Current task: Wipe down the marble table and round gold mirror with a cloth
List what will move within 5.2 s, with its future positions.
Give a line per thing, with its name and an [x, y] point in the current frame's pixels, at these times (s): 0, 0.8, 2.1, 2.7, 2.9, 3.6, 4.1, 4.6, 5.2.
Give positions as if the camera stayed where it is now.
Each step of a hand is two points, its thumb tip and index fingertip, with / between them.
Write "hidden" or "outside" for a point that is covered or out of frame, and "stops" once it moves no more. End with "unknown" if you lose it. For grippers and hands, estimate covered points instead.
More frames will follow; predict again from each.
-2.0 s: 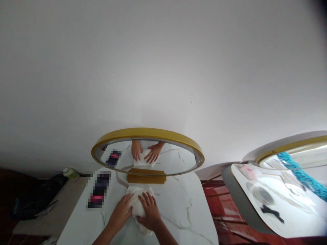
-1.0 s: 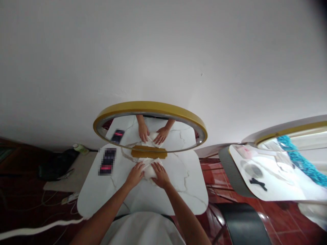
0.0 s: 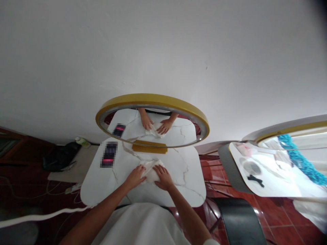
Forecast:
white cloth: [151, 171] [153, 189] [150, 191] [126, 188] [128, 175] [131, 187] [134, 172] [136, 174] [141, 182]
left hand: [145, 177]/[146, 170] [146, 200]/[149, 189] [141, 203]/[145, 191] [117, 195]/[121, 185] [119, 179]/[123, 172] [122, 194]/[126, 184] [125, 177]/[130, 170] [127, 181]/[131, 173] [132, 189]/[136, 180]
right hand: [157, 183]/[153, 168] [159, 204]/[155, 184] [154, 207]/[152, 186] [131, 201]/[129, 182] [132, 184]/[132, 170] [134, 198]/[134, 181] [138, 183]/[137, 168] [141, 186]/[141, 171] [150, 193]/[146, 176]

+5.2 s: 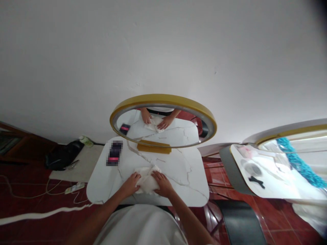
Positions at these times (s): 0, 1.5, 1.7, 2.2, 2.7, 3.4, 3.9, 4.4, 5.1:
white cloth: [147, 180] [164, 175] [166, 165] [171, 176] [171, 187] [159, 175] [173, 181] [198, 183] [189, 152]
left hand: [139, 186]/[142, 178] [156, 180]/[159, 173] [158, 169]/[161, 163] [163, 186]/[166, 180] [161, 193]/[163, 190] [150, 184]/[153, 180] [164, 190]/[167, 185] [190, 188]/[193, 185] [183, 154]/[185, 150]
right hand: [156, 191]/[152, 174] [173, 183]/[171, 170] [174, 173]/[173, 162] [180, 189]/[177, 175] [181, 198]/[179, 187] [168, 186]/[167, 176] [184, 195]/[181, 183] [209, 197]/[205, 187] [194, 158]/[193, 152]

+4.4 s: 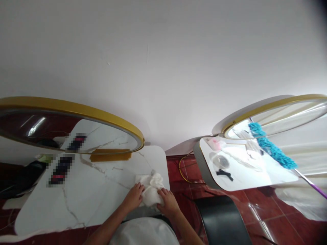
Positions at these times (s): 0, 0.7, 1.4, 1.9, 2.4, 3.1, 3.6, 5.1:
white cloth: [151, 190] [145, 155] [144, 199] [147, 165] [152, 159] [152, 180] [152, 159] [148, 168]
left hand: [140, 198]/[145, 192] [137, 159]/[141, 153] [134, 210]/[137, 204] [141, 172]/[143, 168] [145, 170]/[148, 162] [146, 190]/[147, 184] [149, 174]/[149, 168] unknown
right hand: [159, 205]/[157, 193] [150, 162]/[150, 155] [153, 217]/[150, 202] [154, 174]/[155, 169] [158, 172]/[160, 167] [160, 190]/[160, 184] [155, 184]/[156, 179] [155, 180]/[152, 168]

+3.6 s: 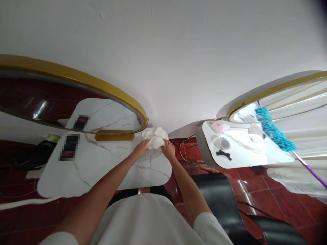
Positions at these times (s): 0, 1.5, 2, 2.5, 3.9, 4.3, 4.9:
white cloth: [155, 139] [151, 147] [143, 157] [130, 163] [110, 172] [110, 164] [107, 165]
right hand: [158, 161]/[159, 157] [158, 157]/[155, 147] [149, 168]/[146, 156] [133, 175]/[130, 162] [112, 186]/[110, 172] [112, 178]/[110, 164] [110, 181]/[109, 167]

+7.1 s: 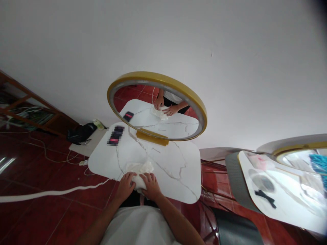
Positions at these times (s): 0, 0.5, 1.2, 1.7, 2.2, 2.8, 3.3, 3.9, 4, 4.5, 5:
white cloth: [139, 176] [136, 157] [129, 159] [114, 166] [97, 163] [116, 166] [98, 160] [116, 165] [120, 166] [112, 161] [96, 157]
left hand: [132, 183]/[137, 174] [130, 162]/[135, 157] [122, 165]/[126, 160] [106, 171]/[111, 166] [91, 166]/[95, 161] [109, 171]/[114, 166] [91, 165]/[95, 160] [110, 169]/[114, 164] [113, 170]/[118, 165] [105, 167]/[110, 162] [91, 162]/[94, 157]
right hand: [141, 191]/[141, 175] [138, 168]/[138, 156] [129, 172]/[130, 159] [113, 180]/[116, 165] [97, 176]/[99, 161] [117, 178]/[118, 164] [99, 171]/[101, 158] [117, 179]/[118, 163] [121, 180]/[122, 165] [113, 174]/[115, 160] [97, 169]/[98, 155]

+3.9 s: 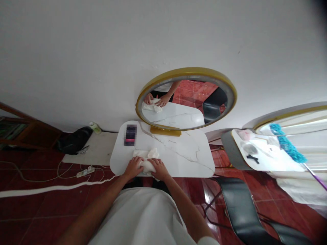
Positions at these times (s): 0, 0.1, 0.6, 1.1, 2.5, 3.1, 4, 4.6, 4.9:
white cloth: [147, 162] [150, 162] [142, 159] [124, 159] [150, 151] [146, 137] [149, 146] [145, 128] [146, 129]
left hand: [141, 167]/[144, 162] [146, 167]/[148, 162] [137, 166]/[139, 160] [119, 166]/[121, 160] [149, 155]/[147, 148] [145, 140]/[143, 133] [148, 152]/[148, 144] [144, 134]/[145, 127] [145, 137]/[145, 130]
right hand: [152, 173]/[149, 160] [156, 173]/[153, 160] [146, 170]/[144, 158] [129, 170]/[126, 157] [152, 165]/[157, 147] [148, 146]/[149, 135] [151, 159]/[152, 146] [146, 140]/[149, 131] [146, 143]/[149, 133]

